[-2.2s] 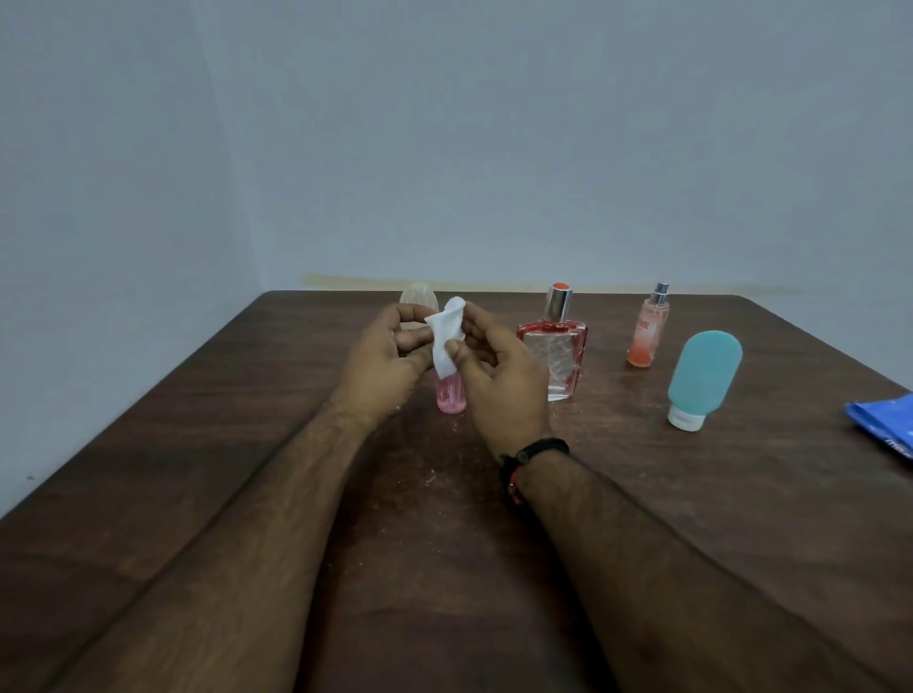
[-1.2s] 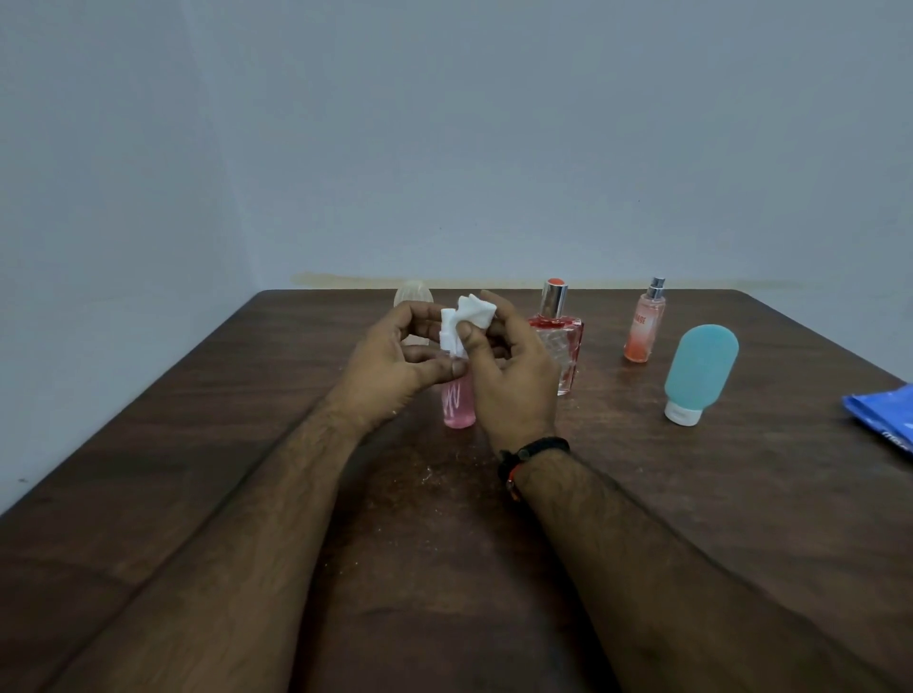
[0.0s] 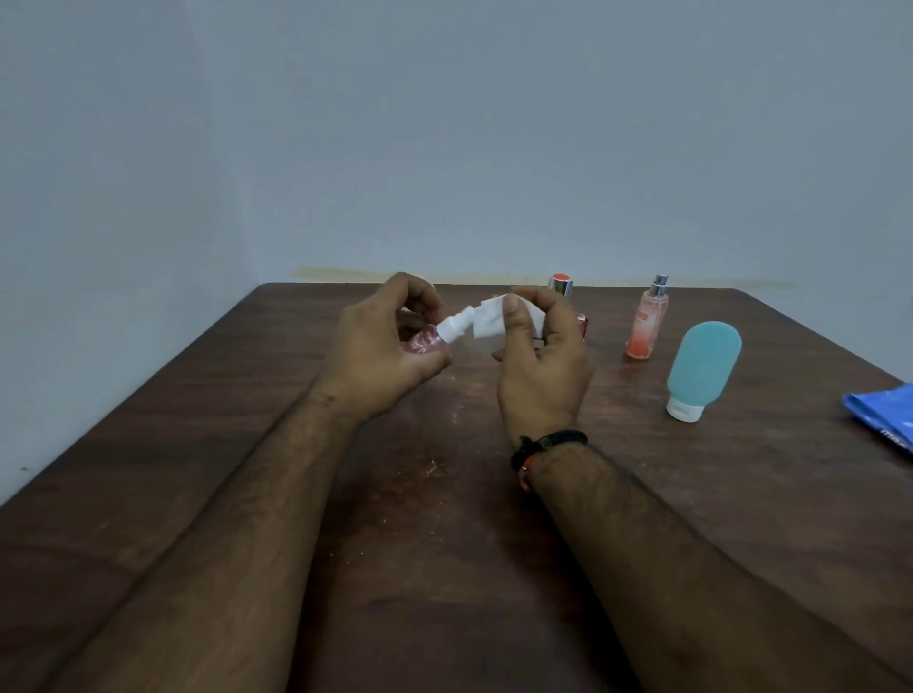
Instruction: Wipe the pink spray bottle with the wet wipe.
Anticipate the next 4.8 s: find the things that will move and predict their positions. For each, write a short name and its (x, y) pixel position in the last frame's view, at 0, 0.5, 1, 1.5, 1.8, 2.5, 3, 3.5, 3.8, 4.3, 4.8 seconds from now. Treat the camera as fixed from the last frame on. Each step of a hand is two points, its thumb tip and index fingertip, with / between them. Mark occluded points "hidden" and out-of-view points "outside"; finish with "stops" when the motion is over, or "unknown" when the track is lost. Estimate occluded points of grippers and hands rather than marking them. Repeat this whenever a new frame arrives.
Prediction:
pink spray bottle: (432, 337) (443, 363) (401, 314) (430, 358) (405, 346) (420, 348) (403, 330) (436, 367) (428, 371) (378, 346) (423, 364)
white wet wipe: (495, 317) (477, 313) (408, 335) (433, 348) (417, 352) (435, 361) (431, 362) (444, 346) (441, 352) (411, 383) (435, 353)
left hand: (450, 358)/(437, 311) (445, 321)/(442, 298) (404, 295)/(405, 299) (430, 307)/(429, 310) (403, 299)/(393, 304) (419, 305)/(404, 319) (379, 286)/(383, 285) (431, 305)/(443, 295) (448, 301)/(446, 300) (355, 274)/(377, 283) (402, 285)/(434, 289)
right hand: (512, 295)/(513, 288) (466, 323)/(477, 282) (411, 355)/(418, 324) (448, 340)/(443, 316) (427, 357)/(430, 330) (441, 349)/(442, 328) (438, 350)/(438, 330) (454, 331)/(458, 307) (452, 333)/(455, 309) (417, 370)/(413, 345) (448, 338)/(446, 315)

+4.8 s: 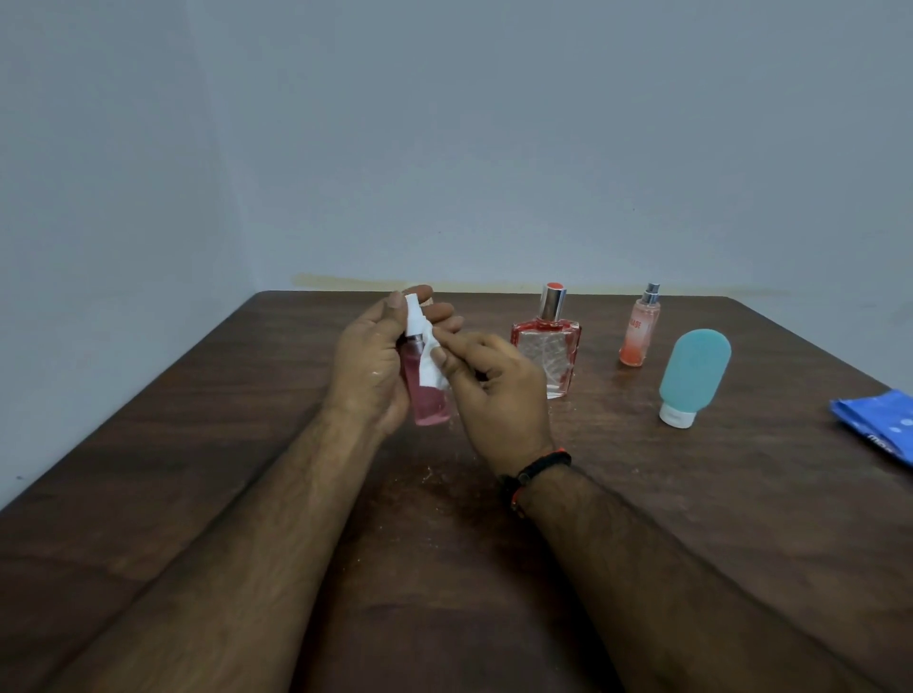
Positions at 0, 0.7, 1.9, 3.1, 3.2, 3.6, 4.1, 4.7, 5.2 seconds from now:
pink spray bottle: (419, 372) (377, 357) (382, 359) (386, 355) (381, 355) (413, 364) (418, 368) (388, 343) (395, 339)
white wet wipe: (431, 360) (409, 393) (406, 397) (417, 380) (415, 384) (430, 368) (425, 366) (430, 356) (439, 365)
left hand: (398, 294)/(430, 298) (366, 292)/(372, 291) (379, 297)/(376, 297) (367, 296)/(383, 291) (359, 295)/(376, 289) (403, 298)/(418, 289) (421, 308)/(419, 298) (367, 310)/(363, 321) (371, 303)/(367, 311)
right hand: (443, 346)/(442, 323) (415, 381)/(414, 360) (409, 392)/(410, 368) (428, 366)/(424, 346) (422, 370)/(418, 351) (439, 352)/(437, 339) (436, 358)/(434, 334) (439, 355)/(439, 343) (452, 356)/(448, 344)

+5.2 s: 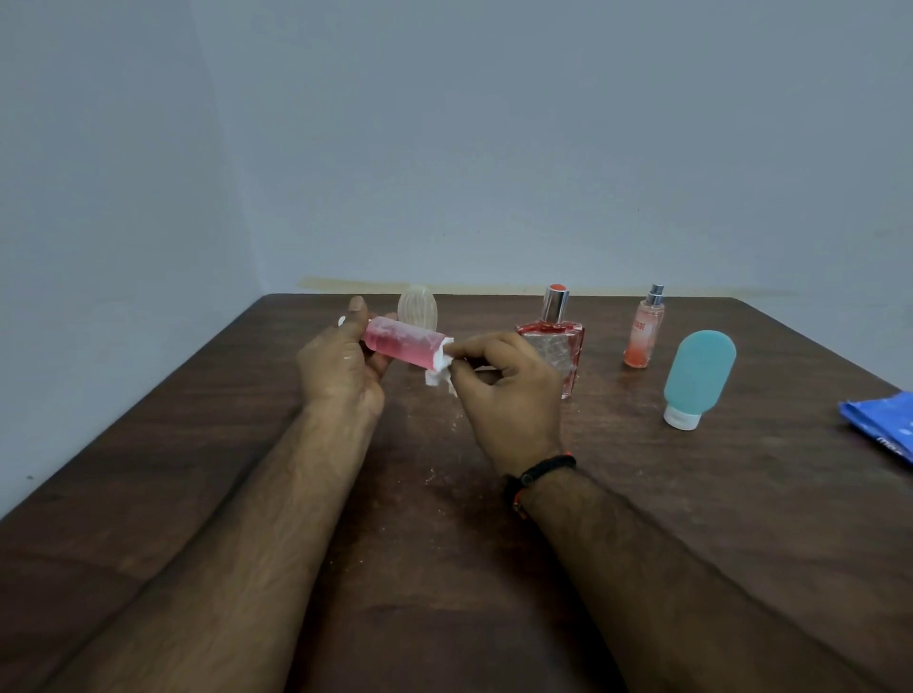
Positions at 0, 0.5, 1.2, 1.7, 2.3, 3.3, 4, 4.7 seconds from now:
pink spray bottle: (398, 340) (390, 340) (400, 337) (433, 378) (447, 390) (455, 400) (457, 393) (412, 363)
white wet wipe: (441, 366) (423, 385) (434, 394) (442, 368) (461, 328) (464, 337) (505, 329) (513, 330)
left hand: (374, 305)/(370, 313) (360, 300)/(357, 307) (382, 291)/(371, 283) (449, 328)/(441, 304) (465, 353)/(467, 302) (461, 374)/(465, 335) (486, 397)/(472, 353) (428, 386)/(412, 344)
right hand: (454, 357)/(450, 345) (437, 372)/(429, 363) (447, 376)/(436, 363) (457, 352)/(454, 335) (477, 328)/(476, 303) (453, 340)/(468, 317) (481, 318)/(493, 317) (495, 315)/(508, 312)

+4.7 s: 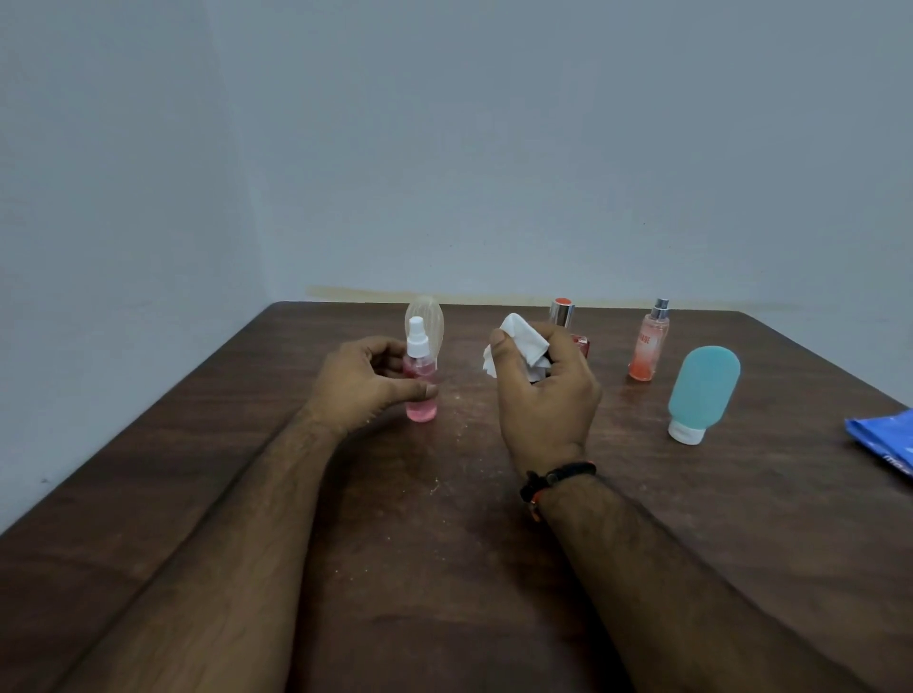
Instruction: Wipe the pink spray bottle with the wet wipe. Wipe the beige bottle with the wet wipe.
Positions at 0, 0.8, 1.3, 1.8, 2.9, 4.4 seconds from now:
white wet wipe: (519, 344) (514, 344) (504, 349) (485, 348) (420, 405) (416, 402)
beige squeeze bottle: (428, 323) (428, 323) (428, 323) (350, 336) (456, 417) (458, 414)
left hand: (435, 397)/(419, 356) (396, 368)/(372, 329) (422, 344)/(409, 336) (382, 368)/(344, 352) (436, 459)/(408, 409) (414, 436)/(387, 399)
right hand: (502, 329)/(515, 326) (496, 331)/(506, 334) (485, 339)/(498, 340) (471, 341)/(482, 329) (439, 428)/(422, 414) (444, 424)/(424, 397)

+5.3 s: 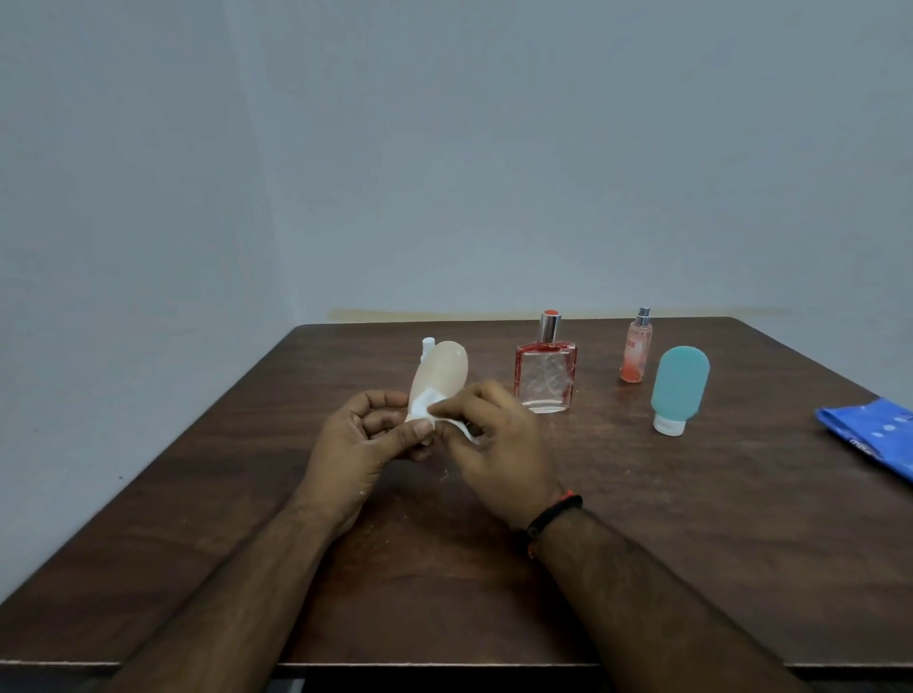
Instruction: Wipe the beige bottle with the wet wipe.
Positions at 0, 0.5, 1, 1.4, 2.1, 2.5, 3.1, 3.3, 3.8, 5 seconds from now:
white wet wipe: (425, 406) (483, 366) (450, 384) (416, 415) (432, 412) (414, 431) (474, 365) (438, 392) (450, 383) (397, 456)
beige squeeze bottle: (439, 379) (458, 418) (440, 391) (431, 383) (421, 382) (429, 386) (455, 413) (444, 407) (441, 405) (407, 376)
left hand: (429, 426)/(409, 402) (450, 474)/(428, 430) (440, 443)/(420, 409) (406, 402)/(413, 406) (401, 395)/(422, 406) (408, 402)/(429, 406) (436, 424)/(454, 422) (427, 418)/(446, 421) (415, 407)/(446, 417) (399, 395)/(422, 396)
right hand: (442, 418)/(435, 404) (512, 381)/(496, 359) (469, 401)/(457, 381) (445, 419)/(424, 408) (462, 414)/(441, 402) (439, 426)/(422, 417) (499, 377)/(490, 361) (463, 403)/(451, 387) (477, 392)/(467, 379) (414, 459)/(407, 443)

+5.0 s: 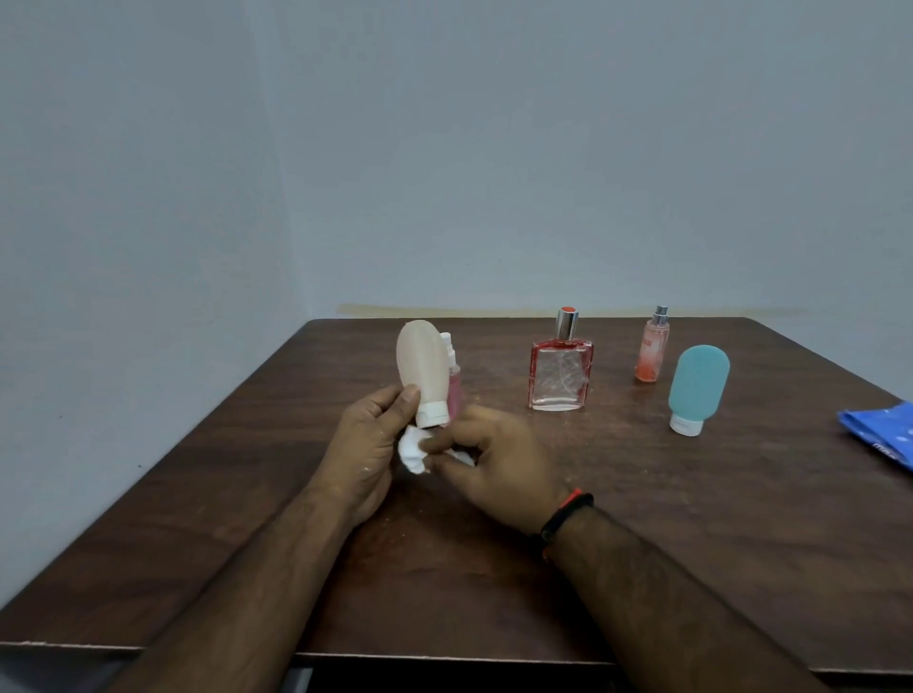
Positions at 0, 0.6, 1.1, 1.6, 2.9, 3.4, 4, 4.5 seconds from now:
white wet wipe: (414, 450) (441, 403) (452, 428) (450, 432) (466, 419) (492, 393) (497, 386) (520, 362)
beige squeeze bottle: (424, 370) (420, 368) (418, 362) (413, 362) (416, 372) (461, 404) (473, 425) (466, 412)
left hand: (416, 389)/(437, 391) (413, 390)/(437, 390) (418, 390)/(432, 371) (419, 389)/(421, 368) (421, 400)/(426, 387) (456, 427)/(456, 410) (456, 444)/(468, 419) (446, 431)/(454, 411)
right hand: (430, 453)/(424, 437) (458, 411)/(452, 394) (451, 423)/(449, 407) (451, 431)/(442, 413) (460, 423)/(465, 406) (485, 392)/(490, 376) (515, 380)/(500, 360) (548, 372)/(530, 346)

